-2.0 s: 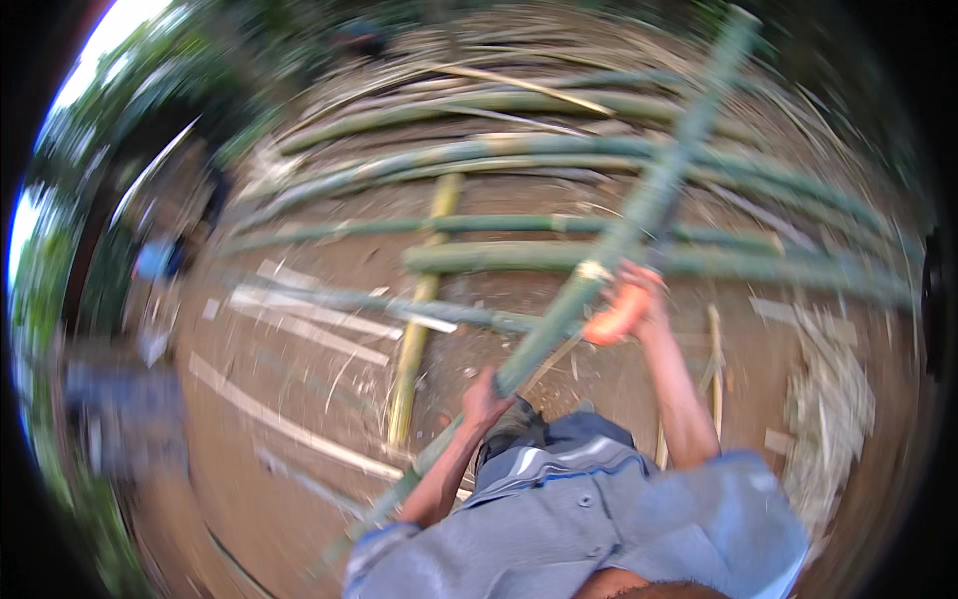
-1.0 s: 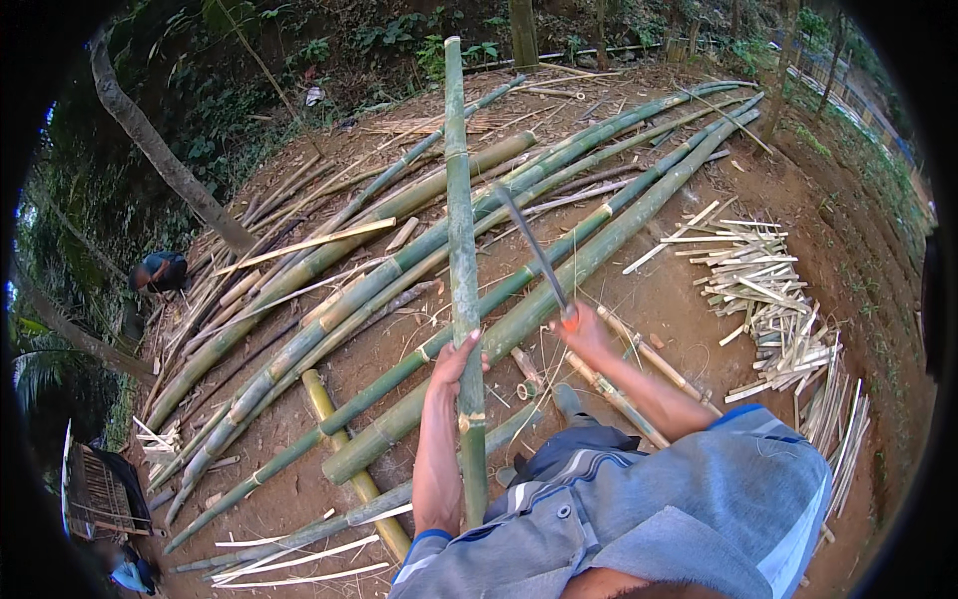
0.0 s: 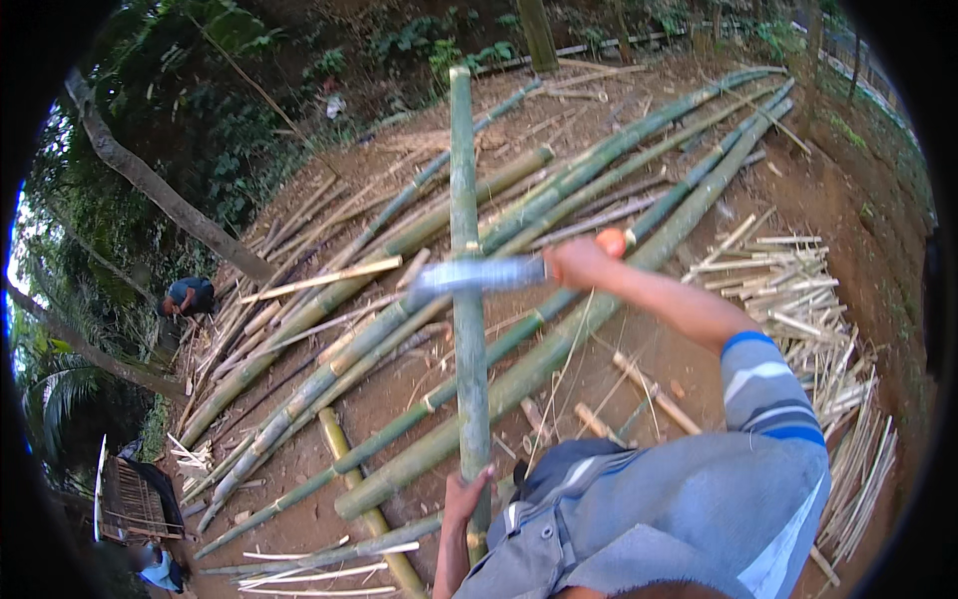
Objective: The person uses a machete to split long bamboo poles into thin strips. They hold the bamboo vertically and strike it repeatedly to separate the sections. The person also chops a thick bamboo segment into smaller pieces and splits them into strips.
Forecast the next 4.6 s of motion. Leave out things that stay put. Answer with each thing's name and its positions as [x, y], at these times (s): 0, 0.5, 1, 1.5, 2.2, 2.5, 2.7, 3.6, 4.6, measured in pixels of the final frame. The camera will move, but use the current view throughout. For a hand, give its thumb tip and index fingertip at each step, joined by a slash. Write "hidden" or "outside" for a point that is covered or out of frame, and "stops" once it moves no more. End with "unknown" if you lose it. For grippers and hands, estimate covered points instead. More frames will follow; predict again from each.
machete with orange handle: [516, 271] [495, 264] [498, 205] [499, 400] [492, 381] [489, 349] [527, 459] outside outside
long green split bamboo length: [473, 404] [465, 420] [469, 423] [474, 470] [489, 547] [474, 573] [472, 577] outside outside
left hand: [490, 472]/[487, 476] [481, 468]/[480, 477] [486, 463]/[483, 472] [458, 437]/[481, 448] outside outside outside outside outside
right hand: [562, 277]/[555, 266] [547, 258]/[541, 251] [525, 235]/[526, 235] [482, 382]/[463, 380] [470, 371]/[457, 356] [482, 363]/[480, 356] [512, 468]/[511, 465] [504, 598]/[498, 579] outside

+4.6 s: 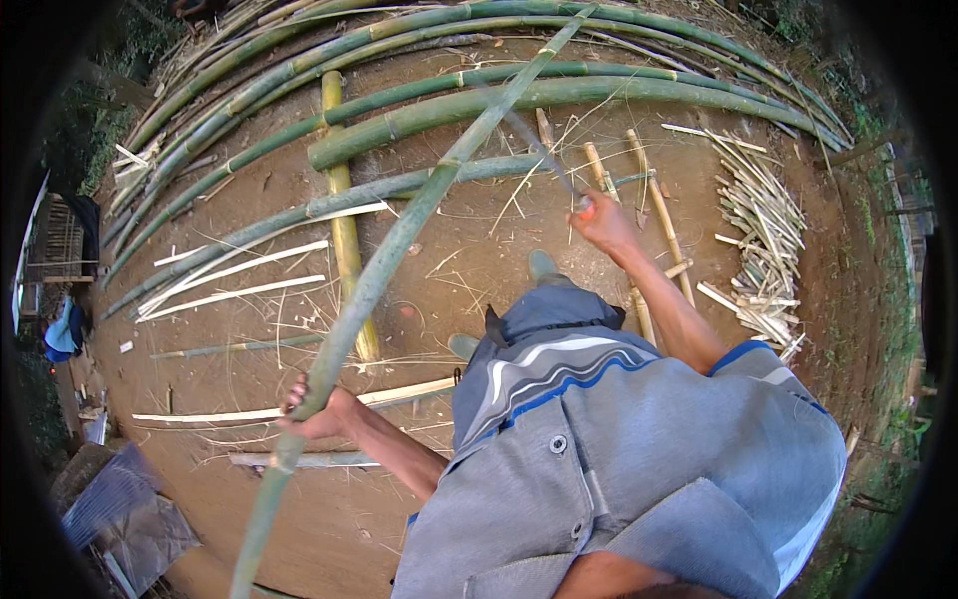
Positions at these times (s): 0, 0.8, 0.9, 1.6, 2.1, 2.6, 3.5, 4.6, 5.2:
machete with orange handle: [551, 162] [517, 118] [479, 159] [496, 112] [458, 146] [467, 115] [290, 231] [425, 130] [358, 160]
long green split bamboo length: [367, 297] [286, 289] [271, 292] [269, 296] [245, 311] [223, 382] [311, 339] [227, 265] [214, 261]
left hand: [276, 417]/[285, 406] [200, 429]/[204, 396] [184, 411]/[195, 395] [180, 423]/[199, 411] [175, 440]/[193, 423] [206, 432]/[205, 414] [291, 486]/[265, 427] [136, 447]/[134, 424] [125, 422]/[128, 411]
right hand: [573, 213]/[580, 197] [546, 179]/[545, 173] [542, 196]/[538, 188] [533, 157]/[533, 152] [519, 175]/[522, 169] [517, 165]/[523, 150] [338, 253]/[332, 237] [455, 163]/[459, 153] [416, 178]/[419, 168]

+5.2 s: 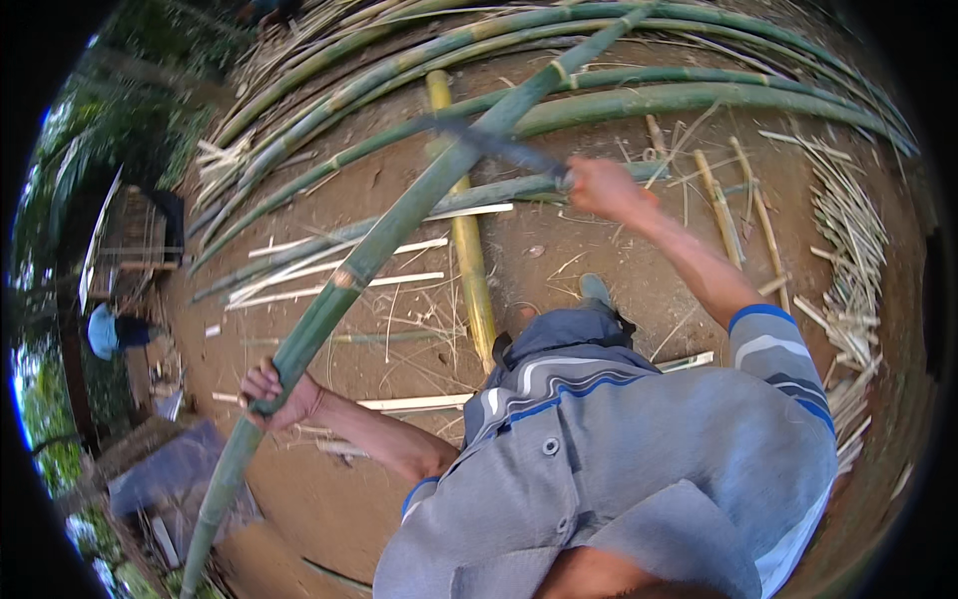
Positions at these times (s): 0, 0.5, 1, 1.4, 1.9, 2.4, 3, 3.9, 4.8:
machete with orange handle: [527, 157] [475, 190] [567, 87] [579, 98] [685, 135] [576, 168] [594, 75] [441, 208] [154, 336]
long green split bamboo length: [374, 247] [353, 260] [364, 247] [371, 228] [337, 336] [339, 324] [373, 298] [330, 280] [286, 361]
left hand: [245, 415]/[250, 403] [238, 432]/[238, 427] [232, 441]/[228, 438] [217, 439]/[214, 437] [229, 505]/[221, 503] [243, 442]/[230, 427] [235, 466]/[221, 451] [251, 369]/[258, 370] [284, 344]/[282, 340]
right hand: [589, 181]/[588, 171] [545, 198]/[545, 188] [607, 130]/[613, 127] [620, 125]/[621, 122] [652, 116]/[655, 113] [568, 169]/[564, 161] [610, 99]/[617, 96] [438, 203]/[437, 213] [174, 356]/[178, 345]

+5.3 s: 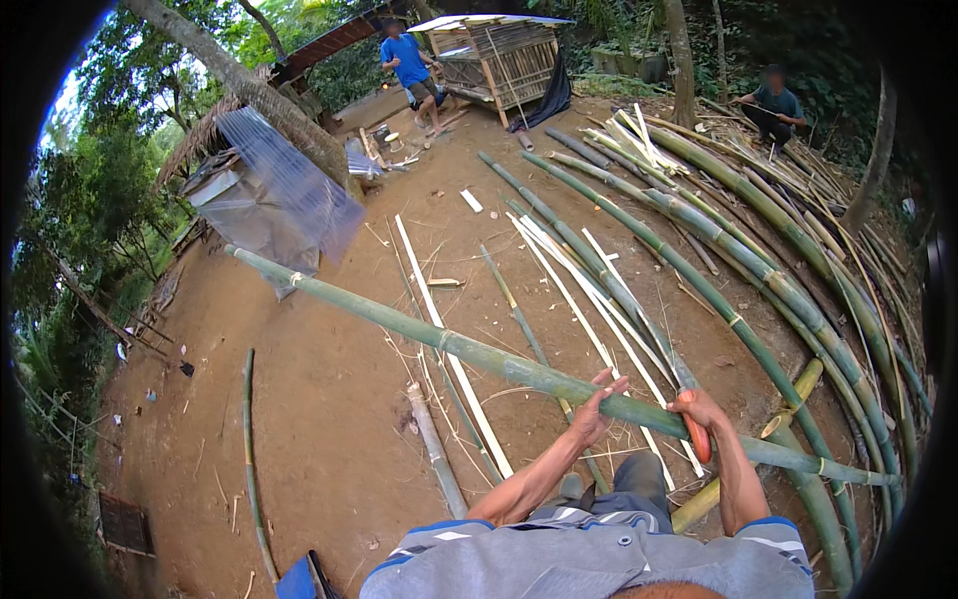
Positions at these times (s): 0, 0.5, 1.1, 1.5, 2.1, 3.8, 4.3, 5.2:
machete with orange handle: [683, 377] [710, 380] [720, 362] [678, 303] [549, 183] [715, 392] [717, 389] [687, 382]
long green split bamboo length: [546, 380] [566, 369] [560, 333] [512, 272] [515, 275] [574, 294] [572, 295] [565, 274]
left hand: [608, 391]/[609, 371] [576, 395]/[605, 398] [467, 282]/[483, 285] [468, 243]/[481, 248] [475, 243]/[485, 249] [462, 220]/[467, 230] [477, 229]/[482, 242] [462, 209]/[466, 223]
right hand: [670, 409]/[679, 408] [700, 407]/[708, 405] [708, 384]/[720, 382] [656, 325]/[666, 331] [537, 211]/[541, 209] [691, 422]/[696, 425] [695, 431]/[704, 429] [675, 424]/[685, 419]

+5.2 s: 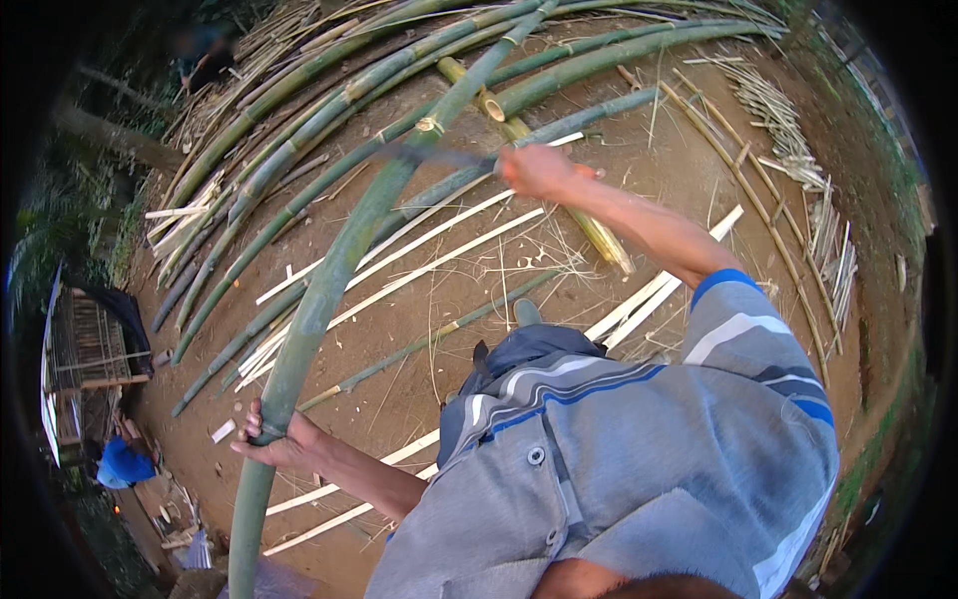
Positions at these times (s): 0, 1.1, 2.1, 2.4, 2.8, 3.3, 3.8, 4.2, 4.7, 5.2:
machete with orange handle: [472, 160] [446, 167] [399, 215] [405, 159] [502, 183] [286, 310] [277, 338] [314, 310] [213, 359] [209, 340]
long green split bamboo length: [322, 299] [269, 384] [226, 374] [215, 364] [213, 346] [208, 378] [208, 418] [198, 399] [160, 418] [146, 439]
left hand: [231, 441]/[250, 436] [219, 468]/[227, 462] [184, 469]/[190, 459] [169, 465]/[176, 455] [165, 426]/[175, 419] [188, 392]/[188, 372] [189, 505]/[186, 487] [180, 500]/[176, 476] [144, 482]/[145, 461] [133, 482]/[136, 465]
right hand: [518, 177]/[513, 166] [446, 218]/[458, 212] [467, 234]/[468, 226] [467, 176]/[467, 166] [485, 194]/[487, 189] [319, 343]/[318, 334] [297, 370]/[302, 362] [321, 354]/[328, 343] [253, 380]/[247, 369] [247, 377]/[249, 365]

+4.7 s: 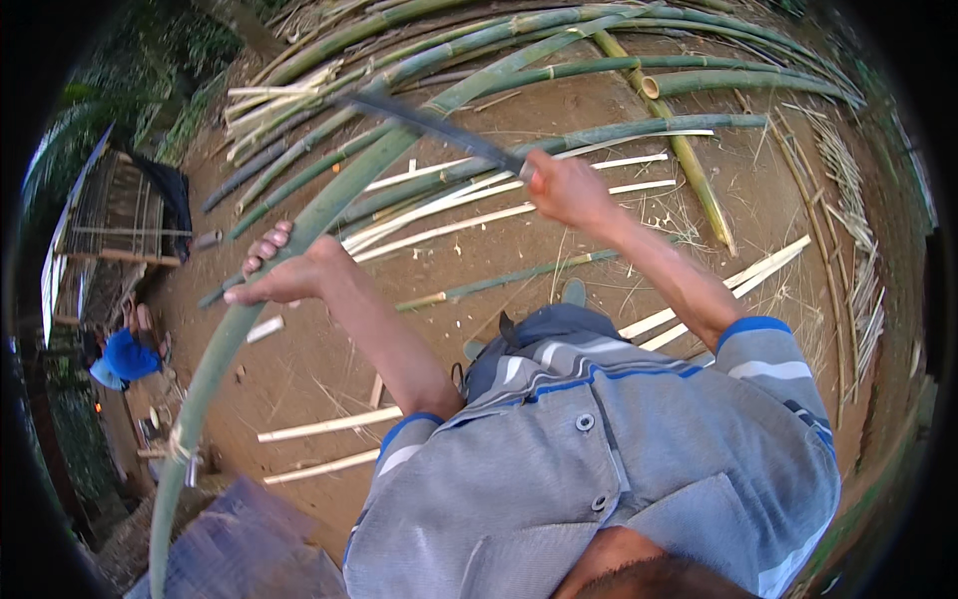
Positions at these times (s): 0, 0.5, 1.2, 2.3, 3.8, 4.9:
machete with orange handle: [479, 147] [500, 118] [463, 153] [490, 125] [394, 198] [442, 170]
long green split bamboo length: [341, 192] [299, 212] [336, 167] [356, 144] [319, 226] [434, 167]
left hand: [226, 307]/[254, 264] [203, 300]/[232, 263] [196, 319]/[229, 280] [191, 291]/[208, 280] [214, 389]/[214, 345] [213, 338]/[225, 330]
right hand: [539, 186]/[538, 171] [538, 178]/[544, 167] [538, 166]/[542, 158] [546, 146]/[549, 141] [402, 237]/[412, 232] [428, 172]/[424, 172]

